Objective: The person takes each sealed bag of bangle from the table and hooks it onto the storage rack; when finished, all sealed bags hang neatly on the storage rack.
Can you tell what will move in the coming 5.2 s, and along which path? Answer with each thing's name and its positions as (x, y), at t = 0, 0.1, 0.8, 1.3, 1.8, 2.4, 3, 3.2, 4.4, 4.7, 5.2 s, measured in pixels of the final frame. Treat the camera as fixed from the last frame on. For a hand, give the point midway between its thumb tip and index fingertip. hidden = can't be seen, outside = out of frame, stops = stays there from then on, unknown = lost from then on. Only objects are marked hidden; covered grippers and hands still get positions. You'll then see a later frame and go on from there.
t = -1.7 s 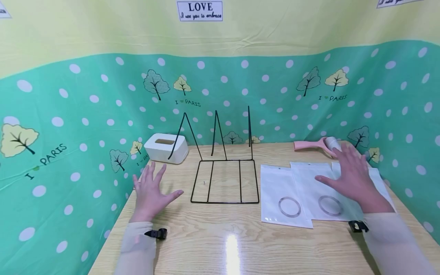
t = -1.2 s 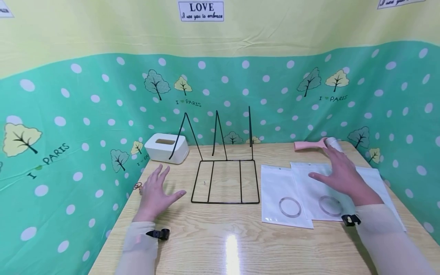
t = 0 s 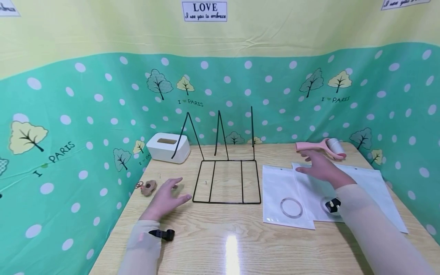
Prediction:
translucent sealed bag with a bangle: (287, 196) (287, 196) (287, 196) (287, 196) (287, 196) (285, 191) (282, 186) (282, 185) (285, 183) (286, 183) (290, 181)
left hand: (183, 188) (184, 190) (189, 194) (192, 197) unknown
right hand: (296, 161) (295, 162) (285, 168) (286, 172) (287, 172) (287, 166) (286, 159) (288, 159) (299, 161) (302, 160) (306, 160)

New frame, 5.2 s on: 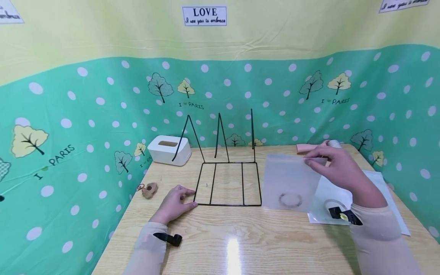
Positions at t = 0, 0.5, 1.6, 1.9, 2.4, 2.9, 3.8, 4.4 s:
translucent sealed bag with a bangle: (289, 183) (290, 180) (284, 181) (277, 183) (267, 182) (260, 183) (248, 186) (235, 189)
left hand: (193, 200) (193, 200) (193, 200) (193, 200) (193, 200) (193, 198) (203, 199) (208, 205)
right hand: (306, 162) (310, 162) (309, 161) (299, 163) (285, 162) (277, 163) (260, 166) (245, 170)

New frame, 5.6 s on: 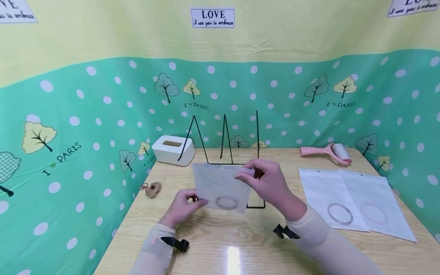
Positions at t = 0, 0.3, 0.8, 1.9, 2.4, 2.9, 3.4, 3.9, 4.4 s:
translucent sealed bag with a bangle: (223, 188) (218, 187) (207, 184) (193, 182) (185, 182) (185, 179) (186, 172) (190, 165) (192, 157)
left hand: (203, 202) (200, 199) (190, 196) (172, 194) (165, 190) (164, 189) (166, 184) (169, 177) (172, 169)
right hand: (238, 178) (236, 177) (226, 174) (210, 169) (203, 168) (202, 164) (205, 157) (205, 149) (208, 141)

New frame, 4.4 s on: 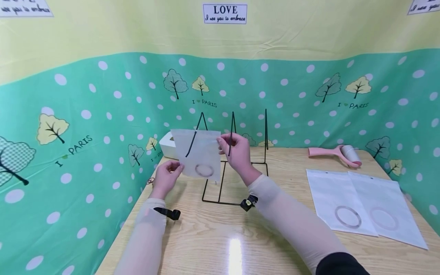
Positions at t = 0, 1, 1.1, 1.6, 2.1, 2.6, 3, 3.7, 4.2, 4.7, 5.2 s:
translucent sealed bag with a bangle: (199, 154) (203, 145) stops
left hand: (179, 165) (182, 157) (182, 157) (182, 156) (182, 156) (178, 156) (179, 159) (190, 175) (202, 187) (204, 192) (205, 196)
right hand: (216, 139) (217, 128) (217, 128) (217, 128) (217, 129) (219, 131) (228, 141) (248, 163) (270, 165) (294, 154) (309, 148)

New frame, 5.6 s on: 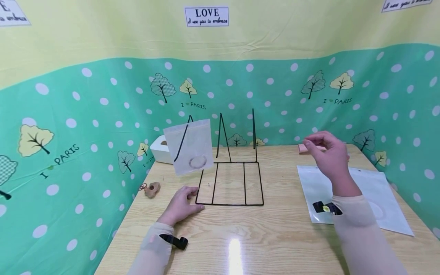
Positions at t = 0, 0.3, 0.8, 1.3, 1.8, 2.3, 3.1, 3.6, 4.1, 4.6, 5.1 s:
right hand: (306, 140) (313, 139) (322, 138) (327, 144) (325, 158) (324, 164) (323, 168) (325, 170) (328, 164) (332, 158) (341, 158)

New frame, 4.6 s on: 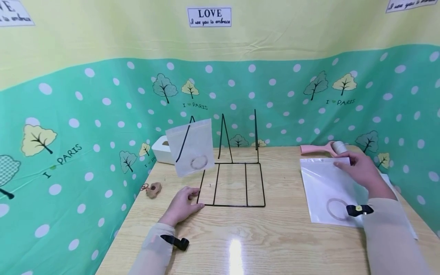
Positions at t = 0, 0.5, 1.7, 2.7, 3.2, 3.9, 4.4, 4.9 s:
translucent sealed bag with a bangle: (329, 190) (334, 189) (330, 178) (332, 166) (332, 169) (322, 171) (309, 174) (298, 173)
right hand: (335, 159) (344, 160) (354, 156) (362, 150) (365, 149) (354, 151) (337, 154) (327, 154)

